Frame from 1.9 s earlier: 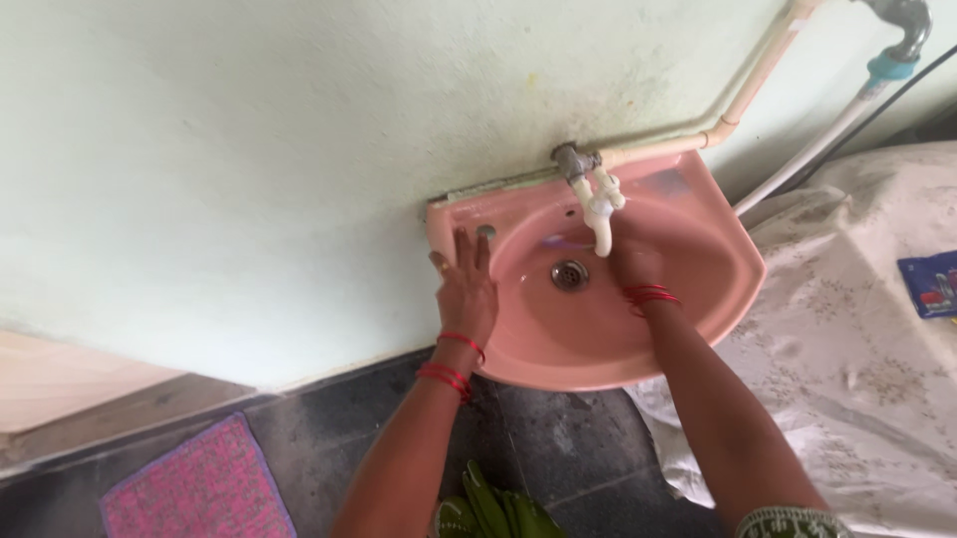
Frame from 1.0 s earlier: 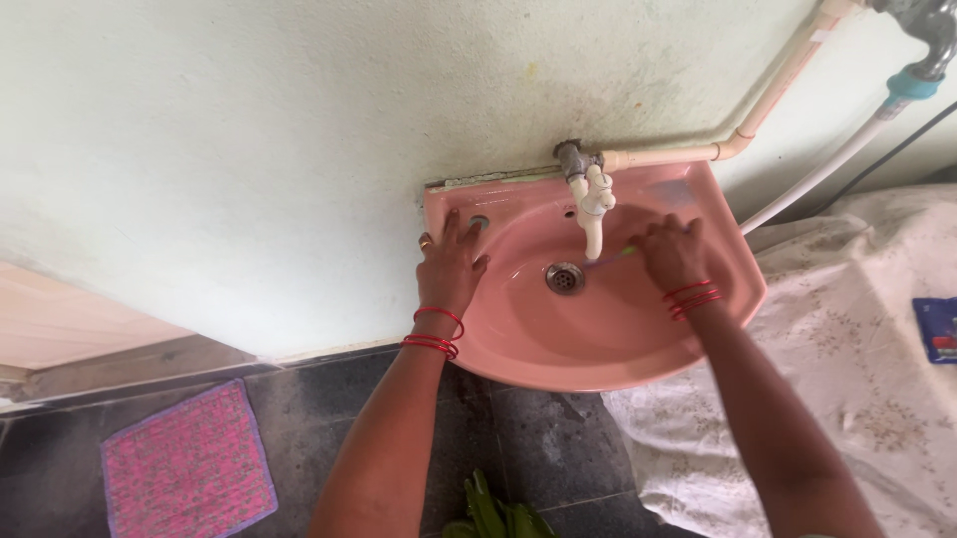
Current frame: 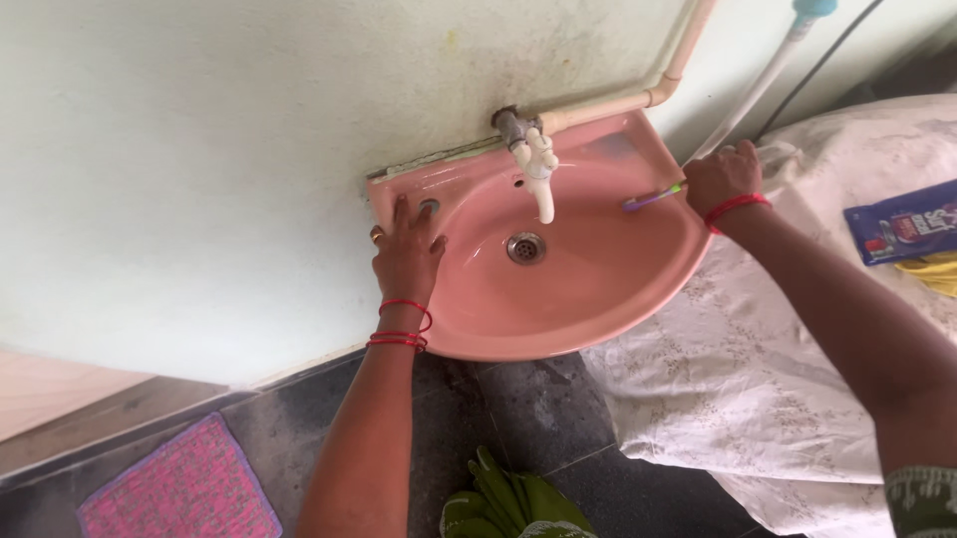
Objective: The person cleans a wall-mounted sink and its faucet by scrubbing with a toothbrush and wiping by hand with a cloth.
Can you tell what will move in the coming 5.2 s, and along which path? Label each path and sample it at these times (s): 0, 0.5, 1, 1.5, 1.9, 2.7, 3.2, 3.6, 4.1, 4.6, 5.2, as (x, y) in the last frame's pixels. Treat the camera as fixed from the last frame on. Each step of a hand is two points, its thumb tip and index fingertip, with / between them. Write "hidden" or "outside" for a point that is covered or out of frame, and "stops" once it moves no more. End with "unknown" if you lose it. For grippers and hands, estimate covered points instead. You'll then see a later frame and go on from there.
purple and green toothbrush: (677, 188) (674, 205) (714, 213) (698, 226) (667, 239) (603, 255) (587, 258) (581, 258) (575, 265) (583, 260) (588, 263)
left hand: (442, 245)/(428, 206) (438, 245)/(424, 207) (437, 241)/(424, 206) (442, 238)/(430, 204) (439, 244)/(427, 211) (431, 380)/(426, 364) (448, 411)/(452, 406) (486, 284)/(497, 266) (532, 161)/(528, 151) (517, 213)/(524, 210) (488, 196)/(486, 197)
right hand: (684, 179)/(687, 185) (685, 178)/(685, 183) (724, 215)/(731, 221) (706, 237)/(722, 253) (656, 261)/(661, 258) (601, 269)/(614, 286) (585, 268)/(598, 284) (583, 274)/(589, 276) (578, 274)/(588, 281) (583, 273)/(594, 281) (587, 275)/(598, 285)

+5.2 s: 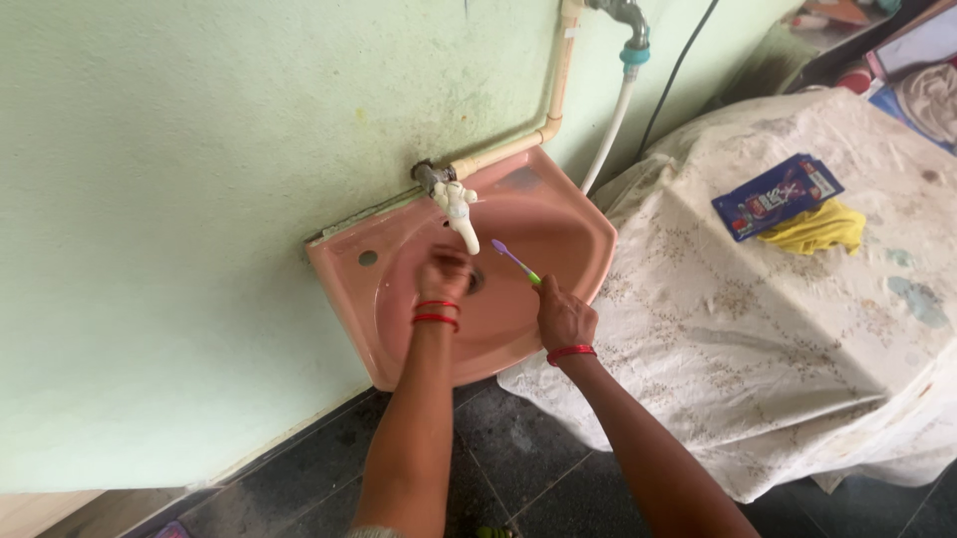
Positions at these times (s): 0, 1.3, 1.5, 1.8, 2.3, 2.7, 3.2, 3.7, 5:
purple and green toothbrush: (534, 278) (436, 277) (470, 251) (458, 246) (467, 258) (488, 254) (484, 221) (490, 214) (476, 220)
left hand: (435, 241)/(434, 242) (464, 187)/(469, 189) (472, 178)/(471, 189) (467, 167)/(475, 196) (463, 216)/(463, 202) (451, 206)/(447, 192) (424, 186)/(450, 194) (434, 192)/(454, 203) (423, 180)/(444, 196)
right hand: (536, 288)/(547, 295) (447, 281)/(438, 301) (471, 263)/(460, 283) (462, 252)/(452, 270) (466, 258)/(454, 278) (493, 262)/(491, 289) (501, 225)/(503, 220) (496, 228)/(501, 228) (485, 227)/(493, 234)

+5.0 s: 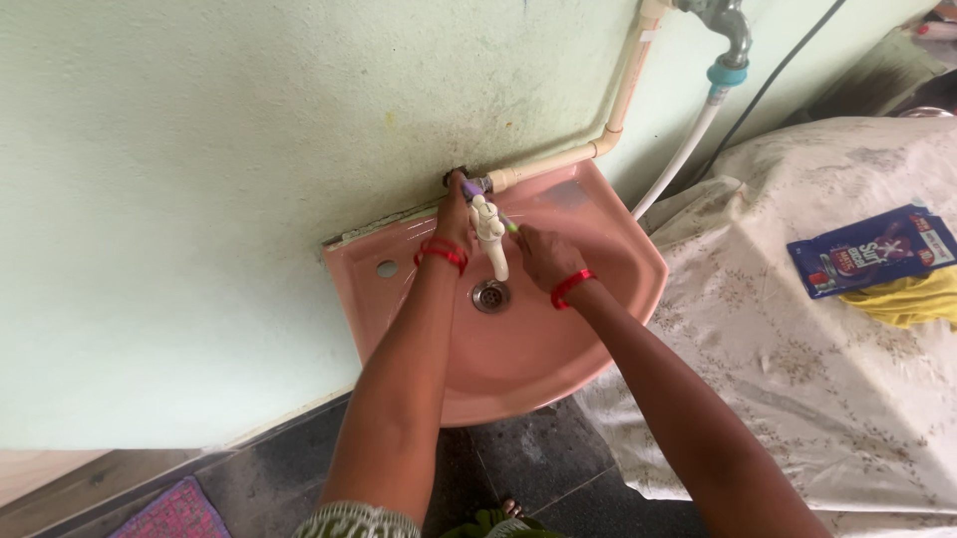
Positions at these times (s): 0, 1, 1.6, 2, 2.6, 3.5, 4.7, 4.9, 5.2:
purple and green toothbrush: (511, 227) (518, 214) (528, 263) (511, 231) (518, 282) (535, 250) (522, 246) (536, 245) (541, 293)
left hand: (457, 174)/(479, 193) (459, 187)/(483, 191) (468, 209)/(491, 210) (465, 200)/(491, 206) (451, 225)/(483, 224) (468, 238)/(498, 229) (464, 217)/(485, 232) (479, 227)/(498, 231) (491, 229)/(503, 235)
right hand: (520, 238)/(528, 244) (522, 226)/(526, 229) (527, 270)/(526, 263) (511, 248)/(512, 248) (525, 276)/(529, 297) (548, 248)/(549, 249) (534, 239)/(532, 258) (546, 241)/(555, 260) (545, 297)/(556, 308)

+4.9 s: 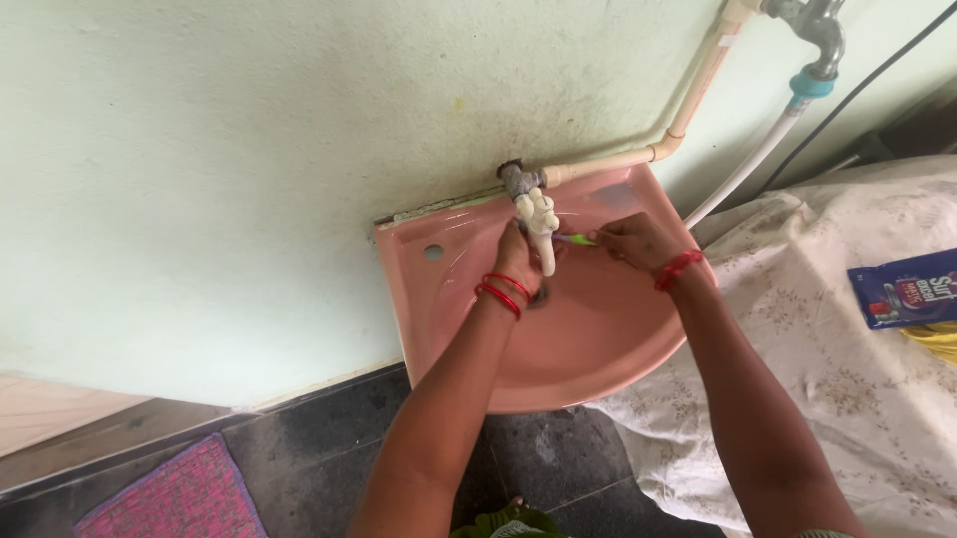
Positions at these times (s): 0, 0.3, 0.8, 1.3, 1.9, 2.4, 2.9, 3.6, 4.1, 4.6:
purple and green toothbrush: (579, 239) (582, 284) (542, 268) (560, 262) (557, 286) (606, 300) (617, 236) (713, 291) (694, 359) (660, 375)
left hand: (522, 216)/(541, 223) (535, 219)/(546, 226) (528, 206)/(542, 216) (536, 206)/(551, 221) (544, 193)/(566, 209) (550, 183)/(569, 193) (544, 194)/(544, 197) (546, 192)/(554, 200) (467, 263)/(467, 246) (426, 289)/(404, 242)
right hand: (590, 236)/(596, 257) (586, 288)/(595, 301) (552, 309)/(553, 303) (561, 282)/(556, 274) (552, 303)/(560, 289) (607, 310)/(612, 299) (628, 249)/(633, 242) (718, 303)/(704, 273) (708, 374)/(699, 370) (684, 408)/(660, 356)

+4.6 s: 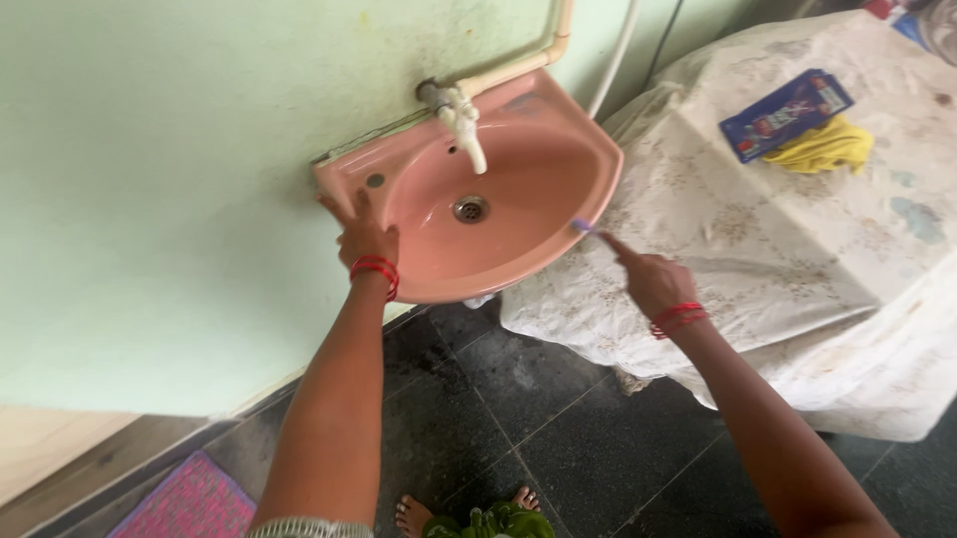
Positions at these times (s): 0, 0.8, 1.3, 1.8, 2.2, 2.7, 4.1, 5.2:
purple and green toothbrush: (613, 244) (563, 279) (541, 294) (590, 250) (586, 262) (623, 233) (590, 277) (475, 309)
left hand: (391, 228)/(360, 188) (399, 221)/(361, 179) (399, 223)/(363, 182) (401, 218)/(363, 177) (399, 223)/(362, 182) (401, 225)/(365, 184) (401, 231)/(363, 188) (384, 228)/(358, 218)
right hand: (639, 264)/(609, 228) (572, 300)/(559, 269) (570, 320)/(544, 280) (605, 278)/(581, 240) (610, 280)/(586, 240) (633, 256)/(614, 219) (599, 300)/(579, 261) (490, 325)/(496, 330)

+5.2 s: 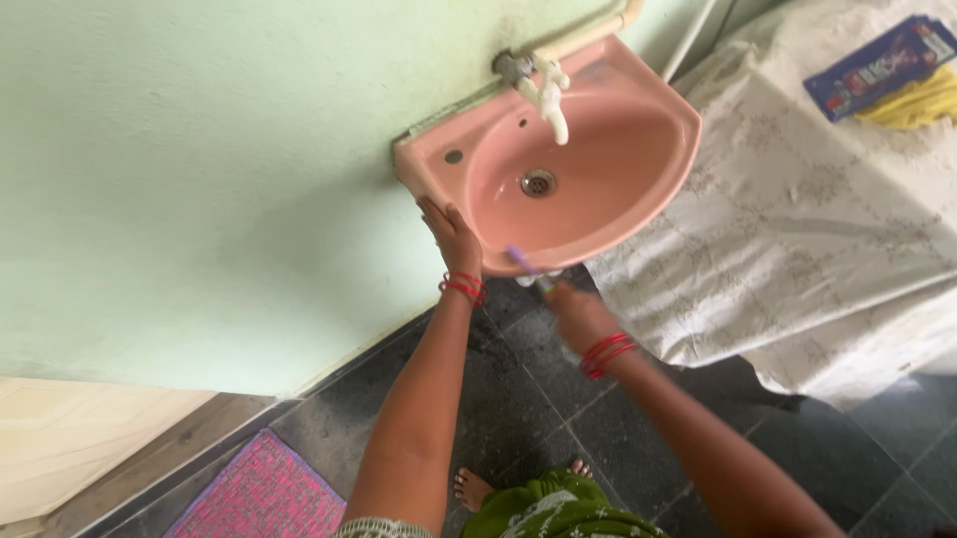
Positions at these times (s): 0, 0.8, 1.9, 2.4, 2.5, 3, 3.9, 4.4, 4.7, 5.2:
purple and green toothbrush: (544, 282) (528, 296) (485, 199) (515, 212) (521, 207) (539, 202) (674, 151) (678, 155) (713, 150) (689, 165)
left hand: (450, 207)/(422, 198) (460, 203)/(429, 189) (451, 190)/(415, 177) (453, 181)/(416, 166) (454, 186)/(420, 171) (468, 184)/(446, 144) (511, 113)/(512, 114) (516, 168)/(521, 162) (595, 152)/(598, 152) (575, 143)/(576, 111)
right hand: (561, 298)/(566, 303) (538, 304)/(542, 307) (499, 206)/(496, 206) (515, 214)/(524, 225) (521, 214)/(531, 218) (541, 214)/(548, 216) (662, 163)/(649, 176) (670, 165)/(657, 178) (704, 161)/(691, 167) (710, 169)/(695, 174)

